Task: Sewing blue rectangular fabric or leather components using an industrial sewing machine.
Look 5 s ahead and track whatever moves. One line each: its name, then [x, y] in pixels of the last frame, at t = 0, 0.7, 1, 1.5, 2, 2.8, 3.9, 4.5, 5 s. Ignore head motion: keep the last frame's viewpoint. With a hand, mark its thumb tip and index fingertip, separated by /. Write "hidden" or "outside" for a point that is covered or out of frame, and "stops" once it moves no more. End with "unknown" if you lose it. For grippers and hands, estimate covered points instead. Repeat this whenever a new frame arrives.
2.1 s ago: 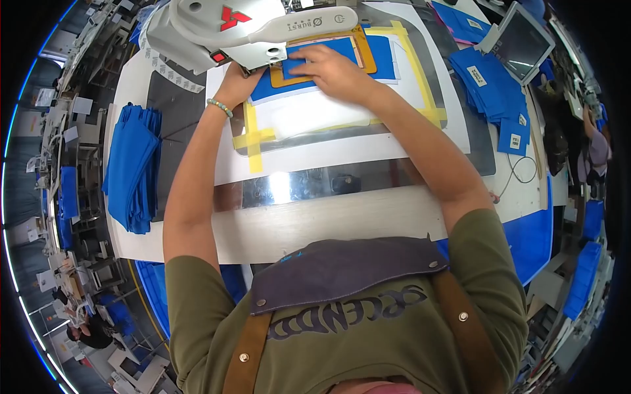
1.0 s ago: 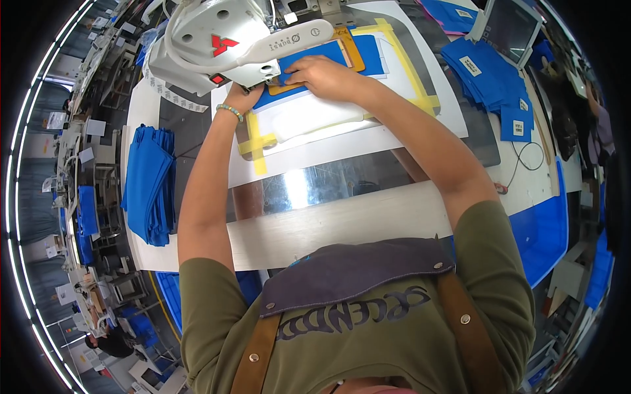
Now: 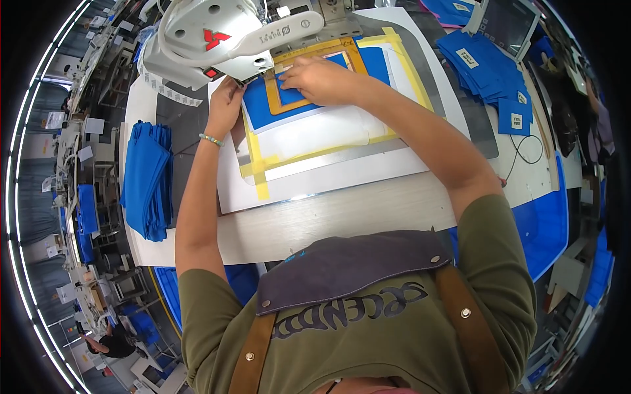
blue fabric panel with labelled pocket: [315, 84] [313, 88] [313, 88] [303, 90] [287, 95] [260, 105] [255, 107] [249, 96] [248, 84]
yellow-taped sewing template: [332, 124] [330, 127] [330, 125] [322, 126] [308, 130] [285, 138] [279, 138] [273, 122] [272, 108]
left hand: [241, 88]/[244, 78] [308, 112]/[312, 94] [312, 112]/[315, 90] [324, 113]/[325, 92] [313, 112]/[313, 92] [277, 116]/[281, 99] [271, 121]/[281, 105] [270, 106]/[279, 88] [257, 92]/[264, 81]
right hand: [301, 90]/[286, 88] [355, 83]/[343, 69] [355, 85]/[341, 71] [348, 83]/[337, 74] [328, 88]/[323, 84] [293, 96]/[288, 90] [308, 118]/[289, 113] [312, 92]/[305, 86] [313, 89]/[308, 84]

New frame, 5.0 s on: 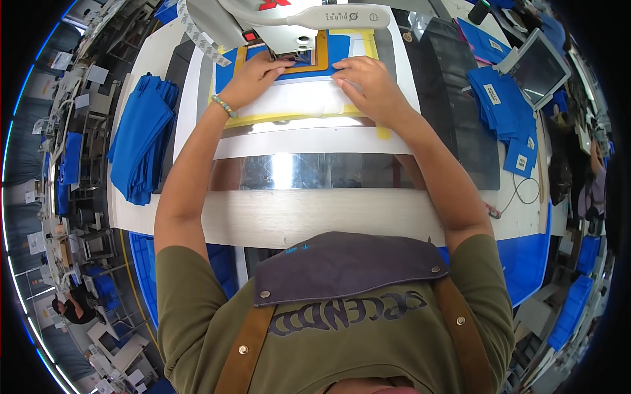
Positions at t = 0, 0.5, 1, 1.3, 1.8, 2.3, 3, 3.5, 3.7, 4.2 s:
blue fabric panel with labelled pocket: [282, 59] [280, 66] [287, 63] [320, 61] [339, 57] [147, 192] [174, 271] [162, 275] stops
yellow-taped sewing template: [292, 92] [290, 100] [296, 98] [325, 96] [345, 95] [343, 102] [343, 102] [343, 102] [351, 94] [350, 98]
left hand: [280, 71]/[290, 63] [226, 69]/[215, 61] [227, 77]/[221, 74] [259, 69]/[251, 63] [275, 56]/[273, 51] [97, 202]/[96, 202] [137, 263]/[135, 265] [231, 116]/[229, 95] [319, 105]/[309, 77] [319, 93]/[304, 70]
right hand: [342, 83]/[337, 77] [325, 91]/[320, 83] [275, 114]/[279, 109] [310, 108]/[303, 103] [356, 74]/[352, 68] [367, 40]/[369, 44] [361, 49]/[364, 54] [327, 61]/[337, 66] [329, 62]/[335, 66] [350, 58]/[353, 57]

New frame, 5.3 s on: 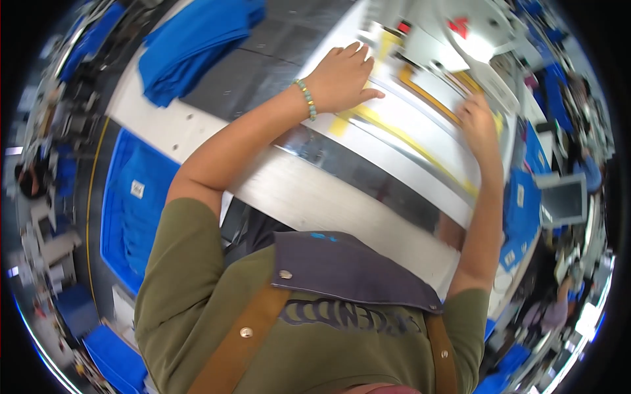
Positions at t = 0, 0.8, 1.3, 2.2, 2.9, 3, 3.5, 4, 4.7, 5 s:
blue fabric panel: hidden [188, 40] [247, 42] [331, 49] [434, 95] stops
yellow-taped sewing template: [419, 120] [414, 114] [416, 116] [416, 128] [416, 126] [416, 126] [416, 126] [416, 128] [412, 135] [412, 136]
left hand: [376, 93]/[365, 60] [229, 35]/[227, 31] [281, 24]/[288, 17] [248, 68]/[259, 57] [362, 83]/[374, 79] [361, 83]/[374, 79] [360, 94]/[375, 77] [360, 96]/[372, 75] [352, 91]/[366, 73] [350, 90]/[365, 74]
right hand: [463, 113]/[461, 114] [478, 112]/[472, 108] [424, 99]/[416, 91] [381, 98]/[381, 99] [472, 157]/[473, 150] [471, 157]/[472, 151] [462, 166]/[471, 152] [463, 166]/[468, 151] [473, 167]/[477, 154] [524, 193]/[525, 195]

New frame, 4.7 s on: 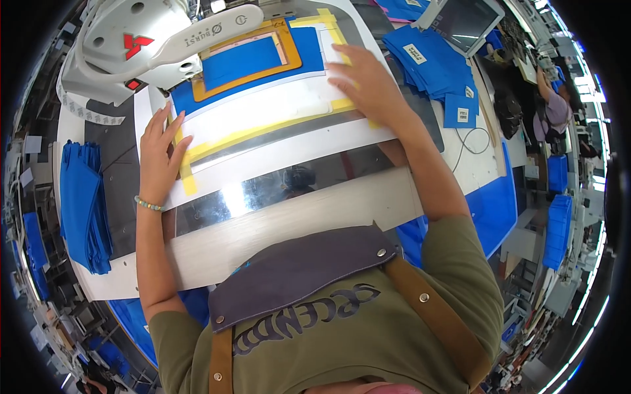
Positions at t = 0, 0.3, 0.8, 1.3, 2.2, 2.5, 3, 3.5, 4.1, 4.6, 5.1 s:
blue fabric panel: [245, 67] [245, 67] [245, 67] [248, 66] [249, 65] [247, 66] [248, 65] [246, 59] [245, 72] [251, 90] [247, 92]
small blue pocket piece with white label: [415, 54] [415, 54] [315, 30] [240, 63] [243, 63] [243, 62] [243, 61] [241, 56] [242, 69] [247, 87] [245, 89]
yellow-taped sewing template: [268, 109] [270, 109] [264, 104] [263, 101] [264, 105] [263, 106] [262, 104] [260, 99] [262, 114] [268, 133] [263, 131]
left hand: [188, 137]/[183, 114] [186, 137]/[183, 114] [180, 114]/[179, 93] [205, 87]/[210, 77] [194, 81]/[192, 71] [191, 84]/[194, 74] [189, 81]/[189, 74] [184, 80]/[184, 70] [166, 90]/[166, 79] [176, 103]/[182, 91] [217, 116]/[224, 96]
right hand: [338, 80]/[332, 65] [421, 46]/[425, 47] [321, 23]/[315, 18] [247, 56]/[238, 53] [230, 85]/[213, 88] [228, 87]/[214, 88] [231, 84]/[214, 86] [227, 72]/[211, 73] [230, 77]/[213, 76] [234, 100]/[218, 96] [283, 83]/[277, 66]

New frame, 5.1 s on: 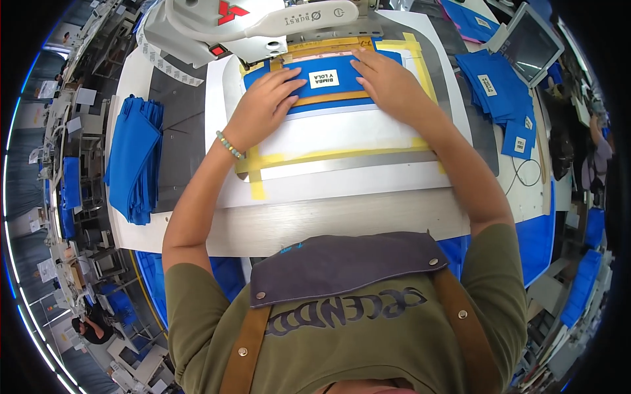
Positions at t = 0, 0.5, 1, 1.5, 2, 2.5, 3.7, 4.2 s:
blue fabric panel: [323, 82] [324, 82] [317, 85] [297, 85] [276, 92] [263, 94] [263, 93] [261, 83]
small blue pocket piece with white label: [323, 79] [324, 79] [316, 78] [297, 79] [275, 85] [263, 89] [262, 89] [259, 80]
yellow-taped sewing template: [333, 122] [331, 123] [327, 124] [310, 125] [290, 131] [278, 133] [275, 131] [274, 120]
left hand: [291, 99]/[301, 81] [315, 105]/[326, 83] [331, 111]/[339, 82] [320, 107]/[322, 80] [293, 108]/[294, 85] [270, 119]/[276, 97] [277, 115]/[286, 95] [276, 105]/[284, 86]
right hand: [359, 80]/[356, 63] [359, 83]/[356, 68] [345, 92]/[349, 71] [326, 91]/[329, 76] [303, 94]/[301, 77] [313, 81]/[311, 73] [322, 109]/[296, 102] [321, 104]/[299, 93]

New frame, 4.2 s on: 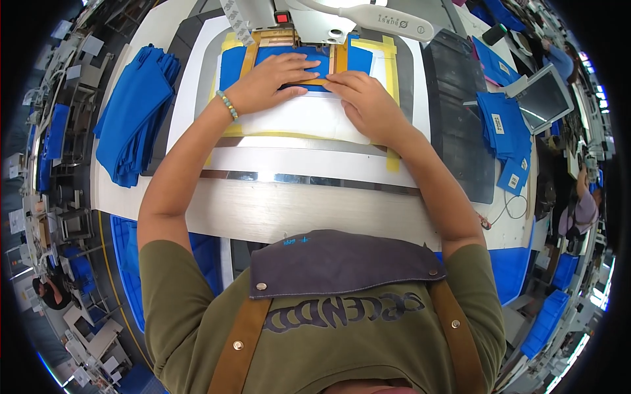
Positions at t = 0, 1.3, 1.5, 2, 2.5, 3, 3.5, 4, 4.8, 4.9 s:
blue fabric panel: [296, 67] [297, 55] [295, 57] [339, 56] [360, 59] [130, 201] [153, 257] [149, 253] stops
small blue pocket piece with white label: [293, 63] [292, 51] [292, 51] [340, 53] [363, 55] [178, 107] [156, 250] [154, 252] [146, 257] [146, 257]
yellow-taped sewing template: [298, 106] [297, 92] [297, 92] [338, 94] [356, 97] [351, 103] [347, 96] [355, 93] [363, 98] [364, 97]
left hand: [303, 92]/[315, 76] [237, 46]/[228, 40] [236, 52]/[229, 43] [278, 52]/[273, 44] [298, 56]/[295, 42] [102, 142]/[99, 142] [124, 246]/[123, 243] [105, 159]/[104, 151] [330, 94]/[322, 67] [330, 94]/[320, 69]
right hand: [349, 103]/[332, 87] [388, 72]/[379, 62] [408, 83]/[398, 73] [358, 96]/[356, 87] [352, 101]/[357, 93] [364, 85]/[363, 84] [372, 95]/[368, 87] [401, 46]/[391, 42] [345, 60]/[336, 58] [343, 59]/[333, 56]

